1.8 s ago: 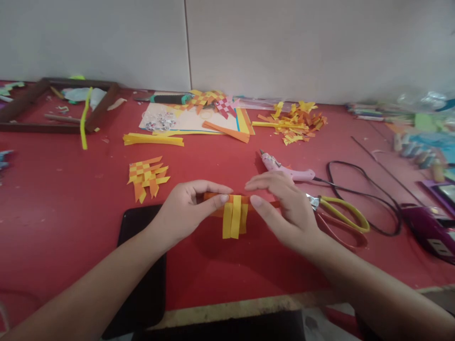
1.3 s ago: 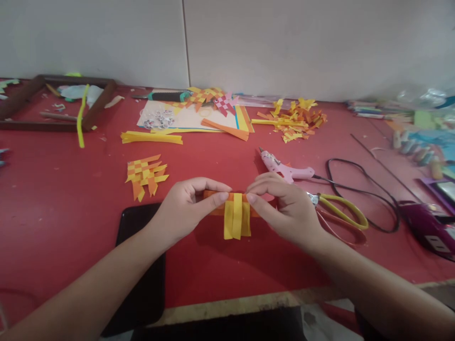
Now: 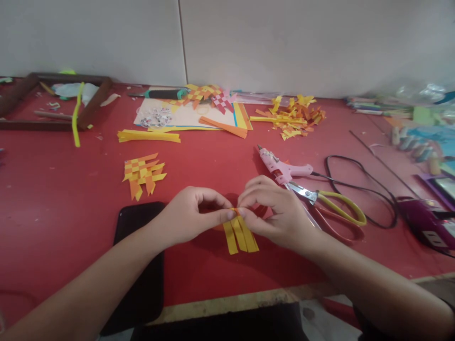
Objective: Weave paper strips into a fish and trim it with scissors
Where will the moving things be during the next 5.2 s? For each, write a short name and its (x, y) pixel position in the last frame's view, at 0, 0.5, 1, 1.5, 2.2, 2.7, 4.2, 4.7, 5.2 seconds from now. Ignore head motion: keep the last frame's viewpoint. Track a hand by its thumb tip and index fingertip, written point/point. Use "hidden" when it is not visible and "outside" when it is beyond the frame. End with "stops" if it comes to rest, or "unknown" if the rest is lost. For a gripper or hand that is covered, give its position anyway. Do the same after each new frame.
yellow and orange paper strip weave: (238, 224) (236, 223) (233, 221) (226, 203) (232, 203) (230, 200) (228, 222) (228, 215) (233, 217)
left hand: (238, 213)/(232, 216) (235, 209)/(230, 215) (232, 206)/(230, 212) (231, 200)/(218, 178) (233, 199)/(229, 181) (229, 196)/(221, 177) (233, 207)/(229, 203) (233, 202)/(227, 188) (237, 211)/(235, 194)
right hand: (239, 208)/(242, 217) (239, 207)/(242, 216) (238, 207)/(240, 213) (241, 200)/(249, 202) (244, 201)/(237, 197) (245, 201)/(244, 177) (231, 222)/(233, 206) (238, 208)/(234, 186) (239, 208)/(236, 189)

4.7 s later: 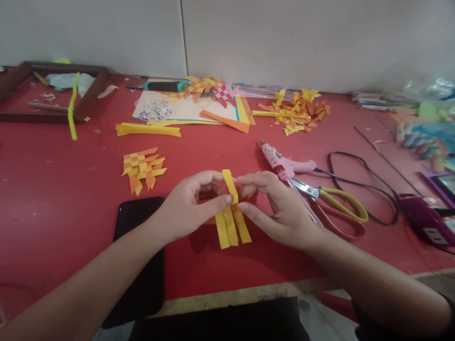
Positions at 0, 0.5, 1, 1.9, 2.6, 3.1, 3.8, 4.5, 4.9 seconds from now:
yellow and orange paper strip weave: (230, 211) (234, 213) (233, 206) (234, 190) (235, 188) (233, 188) stops
left hand: (236, 198)/(229, 184) (240, 207)/(237, 190) (235, 197)/(238, 187) (238, 206)/(231, 200) (237, 205)/(235, 201) (237, 201)/(234, 202) (237, 199)/(233, 202) (234, 199)/(230, 198) (236, 195)/(233, 199)
right hand: (241, 203)/(237, 182) (241, 204)/(238, 184) (243, 199)/(256, 164) (251, 186)/(260, 181) (255, 188)/(245, 186) (251, 191)/(249, 175) (242, 213)/(233, 217) (242, 225)/(233, 232) (238, 201)/(252, 170)

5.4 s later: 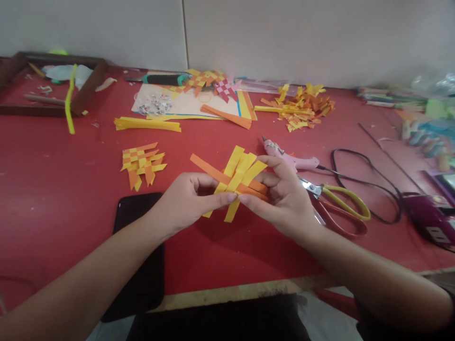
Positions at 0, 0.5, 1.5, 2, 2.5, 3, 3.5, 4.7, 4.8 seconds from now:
yellow and orange paper strip weave: (234, 183) (236, 182) (240, 215) (239, 208) (240, 205) (240, 185) (235, 186) stops
left hand: (238, 203)/(234, 200) (238, 206)/(231, 202) (239, 226)/(228, 230) (238, 204)/(226, 218) (239, 194)/(228, 213) (235, 184)/(233, 191) (231, 185)/(228, 185) stops
right hand: (241, 196)/(254, 166) (240, 196)/(252, 166) (238, 201)/(239, 199) (248, 199)/(239, 202) (258, 206)/(244, 194) (248, 185)/(261, 160) (243, 190)/(252, 163) stops

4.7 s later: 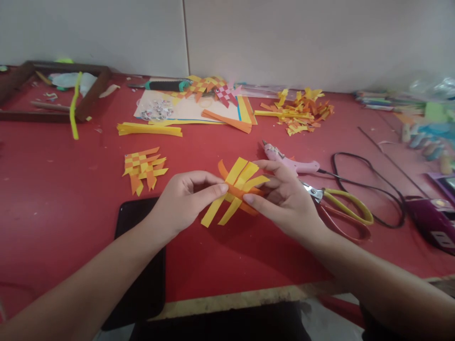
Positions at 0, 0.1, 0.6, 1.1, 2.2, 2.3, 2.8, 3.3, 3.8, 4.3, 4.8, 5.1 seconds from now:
yellow and orange paper strip weave: (236, 189) (236, 189) (239, 187) (244, 199) (244, 188) (244, 190) (234, 192) (237, 197) stops
left hand: (230, 186)/(227, 192) (230, 186)/(229, 192) (234, 189)/(228, 189) (233, 198)/(238, 203) (237, 190)/(230, 178) (250, 216)/(233, 189) (229, 201)/(227, 194) (236, 196)/(221, 162) (237, 195)/(226, 172) (239, 196)/(228, 174) (237, 200)/(229, 185) (236, 200)/(227, 189)
right hand: (245, 196)/(252, 168) (245, 196)/(252, 168) (246, 194)/(255, 166) (246, 208)/(263, 166) (246, 197)/(251, 166) (245, 199)/(249, 167) (248, 203)/(254, 170) (246, 201)/(247, 199) (250, 198)/(252, 202) (251, 200)/(254, 202) (251, 199)/(250, 201) (248, 201)/(248, 201)

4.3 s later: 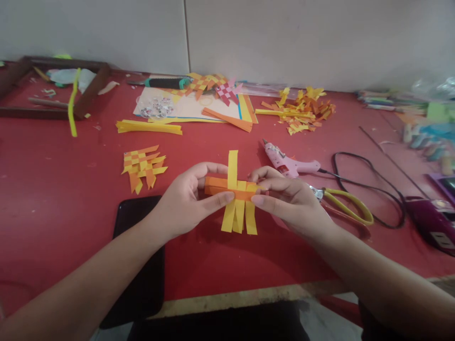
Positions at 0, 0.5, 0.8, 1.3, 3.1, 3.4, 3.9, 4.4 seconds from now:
yellow and orange paper strip weave: (238, 193) (239, 195) (237, 195) (237, 195) (226, 174) stops
pink hot glue gun: (287, 163) (287, 163) (287, 163) (287, 163) (325, 197) (286, 197) stops
left hand: (239, 195)/(228, 173) (237, 199)/(229, 184) (236, 199)/(227, 188) (237, 196)/(227, 185) (219, 176)/(211, 166) (223, 179)/(218, 168) stops
right hand: (251, 199)/(254, 201) (251, 198)/(250, 200) (248, 200)/(248, 200) (247, 197)/(248, 198) (297, 196)/(291, 185) (282, 196)/(277, 192) (282, 197)/(282, 199) (281, 196)/(281, 197)

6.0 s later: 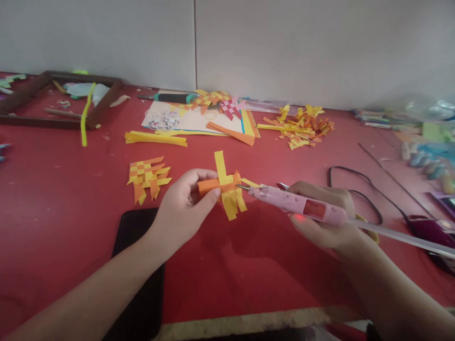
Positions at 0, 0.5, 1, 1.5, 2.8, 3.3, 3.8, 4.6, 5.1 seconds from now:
yellow and orange paper strip weave: (227, 187) (227, 187) (227, 187) (235, 195) (242, 202) (243, 201) (250, 224) (243, 216) (242, 215)
pink hot glue gun: (295, 204) (295, 204) (292, 202) (290, 175) (295, 178) stops
left hand: (221, 189)/(217, 180) (220, 190)/(217, 181) (221, 191)/(218, 182) (227, 195)/(224, 181) (237, 203)/(232, 190) (237, 201)/(231, 187) (243, 222)/(243, 206) (240, 215)/(242, 200) (239, 214)/(240, 199)
right hand: (291, 208)/(297, 213) (292, 207)/(301, 213) (294, 208)/(298, 211) (310, 180)/(298, 169) (266, 199)/(271, 215) (264, 205)/(260, 196) (257, 211)/(252, 208) (252, 232)/(245, 231) (251, 231)/(244, 229)

